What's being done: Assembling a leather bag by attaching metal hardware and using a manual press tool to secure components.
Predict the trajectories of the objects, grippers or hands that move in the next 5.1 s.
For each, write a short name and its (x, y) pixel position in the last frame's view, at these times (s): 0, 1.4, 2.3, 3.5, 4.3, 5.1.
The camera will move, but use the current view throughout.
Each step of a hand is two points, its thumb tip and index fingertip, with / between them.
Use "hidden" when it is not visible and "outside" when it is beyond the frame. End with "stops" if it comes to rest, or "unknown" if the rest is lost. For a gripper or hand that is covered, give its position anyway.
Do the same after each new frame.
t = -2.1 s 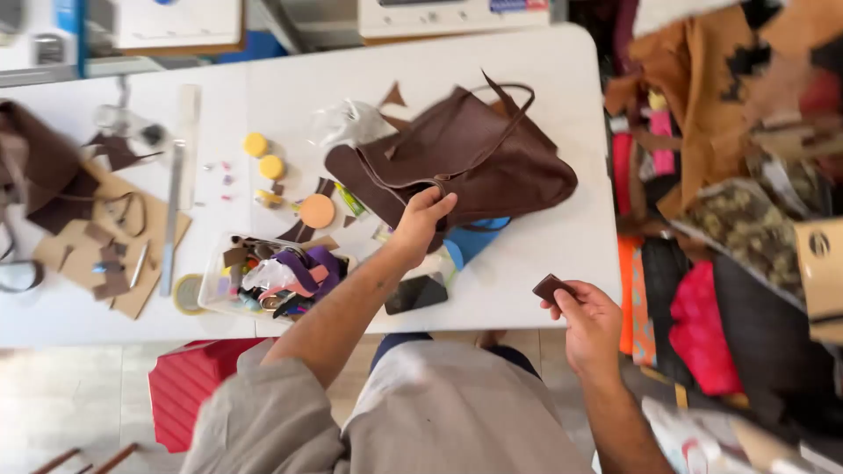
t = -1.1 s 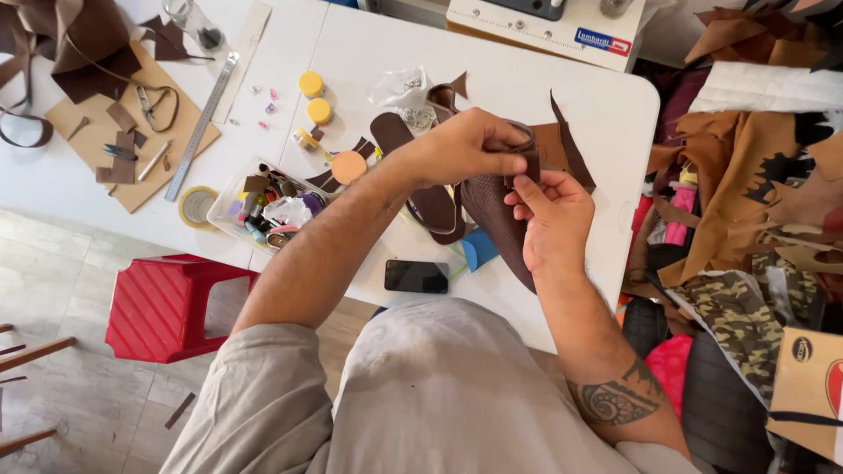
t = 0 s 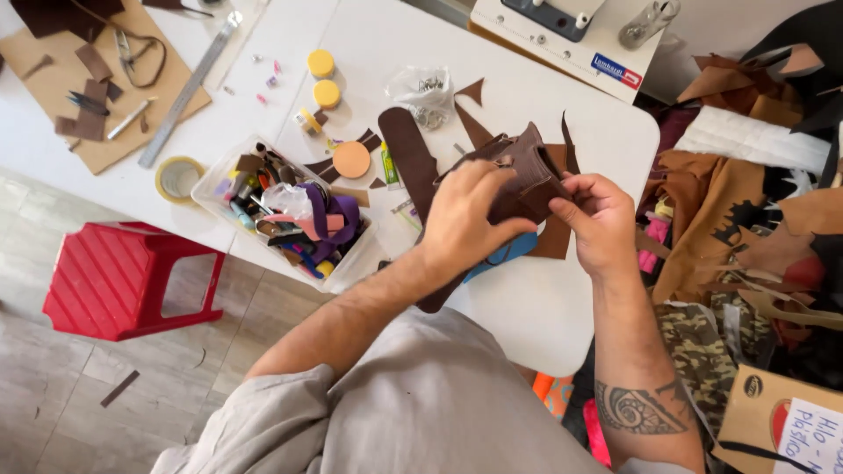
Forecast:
dark brown leather bag: (514, 191) (481, 226) (486, 229) (489, 228) (489, 230) (471, 215)
small brown leather tab: (549, 194) (524, 170) (529, 171) (543, 179) (539, 174) (509, 157)
left hand: (538, 225)/(513, 170) (511, 171)/(511, 154) (513, 169)/(521, 155) (514, 166)/(546, 158) (529, 187)/(545, 154) (502, 160)/(525, 125)
right hand: (544, 198)/(559, 189) (512, 183)/(534, 173) (536, 182)/(544, 181) (545, 185)/(556, 194) (536, 184)/(546, 191) (518, 159)/(529, 149)

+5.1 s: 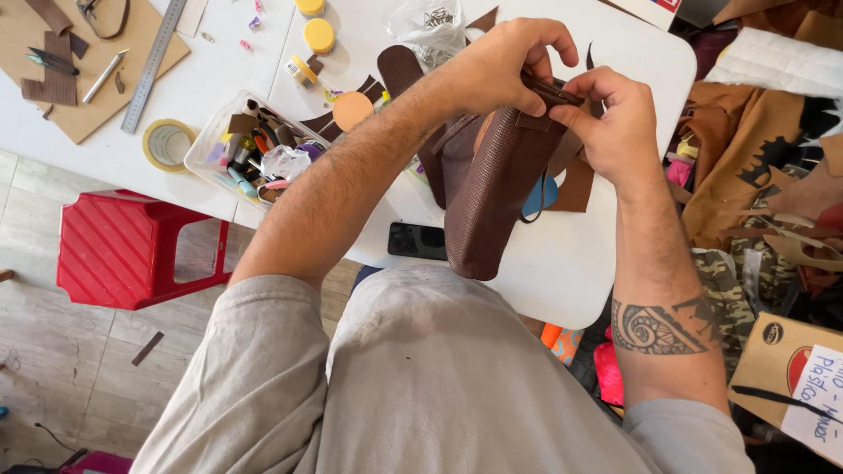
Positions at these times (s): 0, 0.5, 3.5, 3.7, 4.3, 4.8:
dark brown leather bag: (498, 178) (505, 181) outside outside outside outside
small brown leather tab: (543, 108) (543, 102) hidden hidden outside outside
left hand: (536, 113)/(565, 70) (521, 124)/(572, 64) outside outside outside outside
right hand: (551, 109)/(565, 97) (553, 106)/(566, 88) (172, 332)/(172, 332) (84, 368)/(88, 370) outside outside

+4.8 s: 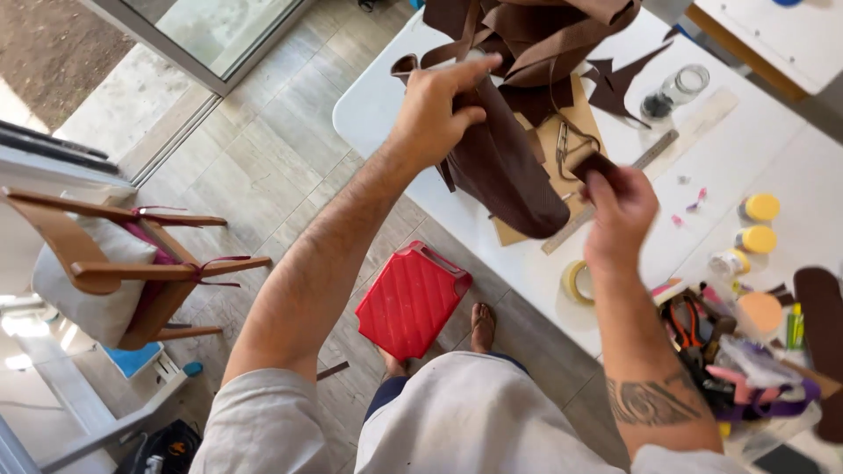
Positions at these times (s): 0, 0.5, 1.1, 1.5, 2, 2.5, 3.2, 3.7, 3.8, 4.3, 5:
dark brown leather bag: (503, 158) (568, 122) (512, 178) (769, 324) stops
small brown leather tab: (593, 167) (516, 351) (542, 288) (545, 268) (545, 268) hidden hidden hidden hidden hidden hidden
left hand: (480, 114)/(500, 55) (490, 58)/(484, 11) (431, 228)/(427, 207) (408, 319)/(411, 304) outside unknown
right hand: (592, 177)/(598, 182) (518, 358)/(524, 354) (543, 294)/(546, 289) (529, 302)/(526, 311) outside unknown

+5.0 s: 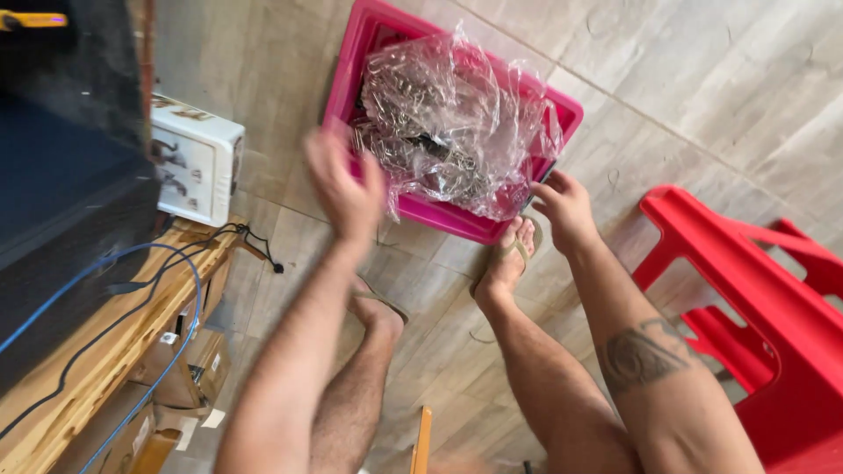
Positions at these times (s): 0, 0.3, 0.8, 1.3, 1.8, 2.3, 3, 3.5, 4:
pink plastic bin: (450, 125) (439, 130) (436, 153) outside outside outside stops
clear plastic bag of metal snap hooks: (408, 90) (408, 90) (408, 90) (408, 90) (408, 90) outside outside stops
clear plastic bag of metal rings: (501, 125) (501, 125) (501, 125) (501, 125) (501, 125) (501, 125) outside outside outside
left hand: (372, 150)/(351, 134) (331, 120)/(318, 97) (325, 100)/(313, 79) outside outside outside outside outside outside
right hand: (523, 185)/(536, 171) (495, 182)/(504, 173) (519, 207)/(527, 201) outside outside outside outside outside outside

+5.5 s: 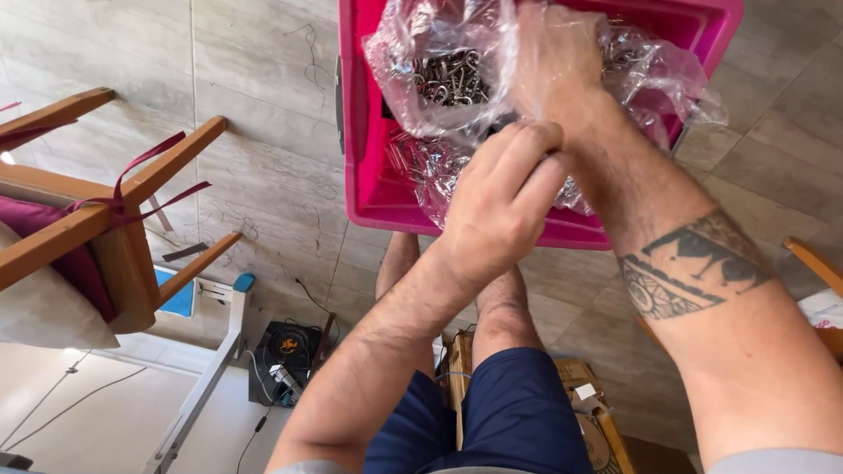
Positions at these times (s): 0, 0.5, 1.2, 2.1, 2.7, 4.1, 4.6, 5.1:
clear plastic bag of metal snap hooks: (445, 68) (445, 68) (445, 68) (445, 68) (445, 88) (453, 74) (442, 74) (440, 74)
clear plastic bag of metal rings: (626, 86) (647, 92) (619, 76) (577, 106) stops
small bunch of metal rings: hidden (550, 51) (586, 124) hidden hidden hidden hidden hidden
left hand: (554, 151)/(555, 166) (520, 134)/(518, 147) (514, 129)/(519, 144) (447, 234)/(460, 217) (382, 149)/(331, 75) (386, 127)/(355, 76) (377, 116)/(347, 70) (380, 114)/(352, 67)
right hand: (534, 59)/(518, 24) (550, 54)/(549, 39) (580, 103)/(579, 102) unknown

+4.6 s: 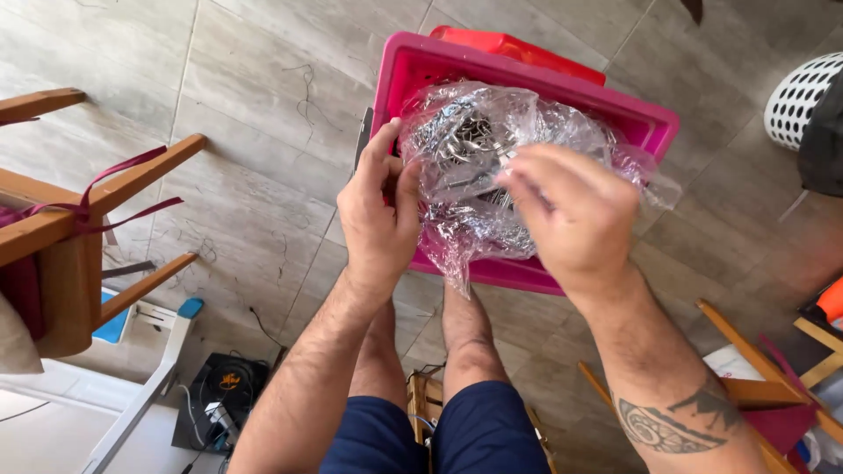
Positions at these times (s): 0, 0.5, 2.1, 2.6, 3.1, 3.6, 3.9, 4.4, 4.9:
pink plastic bin: (516, 165) (516, 165) (516, 165) (516, 165) (516, 165) (516, 165) (520, 166) (502, 251) (381, 352)
clear plastic bag of metal rings: (580, 142) (580, 142) (580, 142) (580, 142) (563, 166) (577, 168) stops
left hand: (408, 165)/(392, 126) (412, 164)/(397, 124) (415, 172)/(410, 142) (421, 197)/(423, 216) (498, 265)/(480, 197) (487, 246)/(455, 204) (390, 159)/(369, 149) (367, 262)/(328, 213) (353, 380)/(342, 383)

